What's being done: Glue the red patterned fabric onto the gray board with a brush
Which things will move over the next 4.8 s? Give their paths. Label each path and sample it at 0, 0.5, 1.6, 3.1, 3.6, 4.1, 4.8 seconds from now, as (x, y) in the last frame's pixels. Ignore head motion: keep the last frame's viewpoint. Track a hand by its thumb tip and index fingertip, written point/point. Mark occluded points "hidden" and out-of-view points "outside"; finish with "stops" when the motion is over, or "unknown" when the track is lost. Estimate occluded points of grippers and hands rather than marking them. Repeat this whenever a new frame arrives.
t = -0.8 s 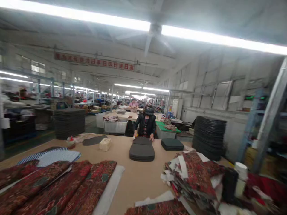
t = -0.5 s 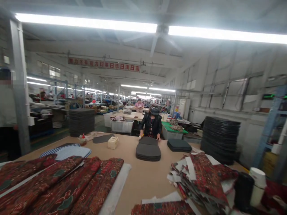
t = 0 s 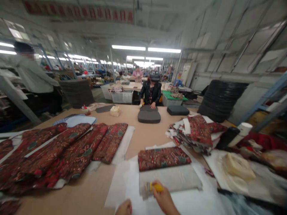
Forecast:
yellow-handled brush: (154, 188) (153, 193) hidden (209, 182) (206, 180) (173, 184) (149, 186)
left hand: (133, 196)/(130, 194) (141, 182)/(142, 177) (144, 187)/(145, 190) (143, 190)/(144, 190) (142, 191)/(143, 190) (139, 187)/(142, 181) (139, 182)/(141, 177)
right hand: (154, 180)/(152, 180) (152, 190)/(150, 191) unknown

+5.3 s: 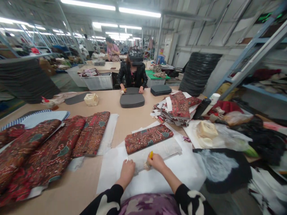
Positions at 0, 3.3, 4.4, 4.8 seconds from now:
yellow-handled brush: (149, 158) (236, 177) (183, 150) (186, 150)
left hand: (133, 167)/(135, 167) (138, 175)/(140, 179) (136, 169)/(134, 164) (135, 168)/(134, 164)
right hand: (150, 156)/(151, 158) (231, 172)/(230, 171) (181, 148)/(180, 149) (184, 148)/(184, 150)

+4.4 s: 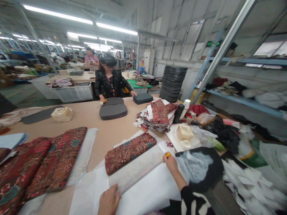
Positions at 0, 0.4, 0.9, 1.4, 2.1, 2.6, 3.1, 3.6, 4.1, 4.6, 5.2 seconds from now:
yellow-handled brush: (166, 157) (169, 157) (129, 183) (120, 193) (152, 164) (155, 163) (133, 190) (135, 180) (131, 181) (118, 192) (124, 186)
red patterned fabric piece with pale backing: (137, 169) (137, 169) (137, 169) (137, 169) (137, 169) (137, 169) (134, 169) (131, 152) stops
left hand: (118, 192)/(117, 187) (117, 192)/(116, 186) (109, 187)/(112, 180) (108, 188)/(112, 181) (115, 192)/(118, 193) (115, 190)/(117, 191) (114, 174)/(115, 174) (106, 160)/(106, 159) (111, 187)/(114, 181) (108, 188)/(112, 181) (108, 192)/(113, 182)
right hand: (164, 156)/(163, 156) (167, 155)/(167, 157) (127, 184)/(126, 185) (120, 193)/(120, 195) (151, 162)/(150, 165) (154, 163)/(153, 165) (136, 179)/(134, 177) (139, 175)/(138, 175) (133, 180)/(132, 179) (120, 190)/(119, 191) (122, 186)/(121, 188)

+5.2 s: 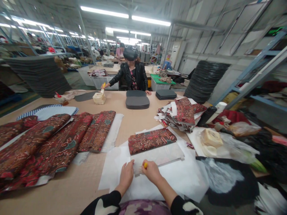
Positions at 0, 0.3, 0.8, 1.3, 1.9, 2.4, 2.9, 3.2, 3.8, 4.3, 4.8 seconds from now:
yellow-handled brush: (144, 166) (153, 161) (177, 156) (187, 152) (184, 154) (185, 156) (177, 155) (156, 161) (143, 167) (140, 167) (141, 168)
red patterned fabric piece with pale backing: (157, 156) (157, 156) (157, 156) (158, 157) (158, 155) (153, 144) (150, 144) (152, 140) stops
left hand: (131, 166)/(134, 161) (135, 171)/(137, 168) (136, 169)/(138, 171) (136, 166)/(137, 168) (137, 155)/(139, 155) (133, 142)/(134, 141) (132, 140)/(132, 140) (133, 141)/(134, 140) (132, 165)/(135, 160) (130, 161)/(132, 157) (131, 166)/(134, 160)
right hand: (143, 166)/(142, 167) (150, 162)/(149, 162) (175, 155)/(173, 156) (187, 150)/(187, 152) (182, 153)/(180, 154) (186, 153)/(185, 155) (178, 152)/(176, 153) (159, 159)/(159, 159) (148, 165)/(146, 164) (140, 168)/(138, 167) (141, 168)/(141, 169)

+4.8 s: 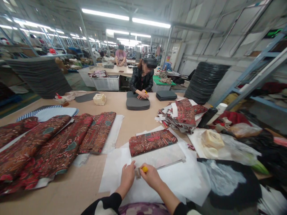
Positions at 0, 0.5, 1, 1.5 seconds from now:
yellow-handled brush: (142, 171) (161, 162) (170, 160) (189, 154)
left hand: (132, 168)/(135, 162) (137, 171)/(138, 171) (137, 170)/(139, 172) (137, 169)/(138, 170)
right hand: (143, 171)/(142, 172) (158, 162)/(156, 163) (172, 158)/(170, 158) (190, 153)/(188, 155)

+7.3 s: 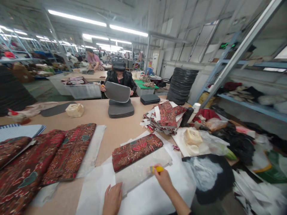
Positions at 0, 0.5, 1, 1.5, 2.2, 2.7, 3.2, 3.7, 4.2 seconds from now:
yellow-handled brush: (156, 170) (171, 159) (171, 162) (150, 171) (128, 187) (131, 184) (163, 165) (142, 184) (139, 180)
right hand: (156, 168)/(155, 169) (173, 156)/(172, 158) (169, 159)/(168, 163) (147, 172)/(146, 173) (127, 186)/(127, 189) (133, 181)/(133, 182) (166, 161)/(164, 163) (144, 176)/(141, 174) (142, 174)/(139, 169)

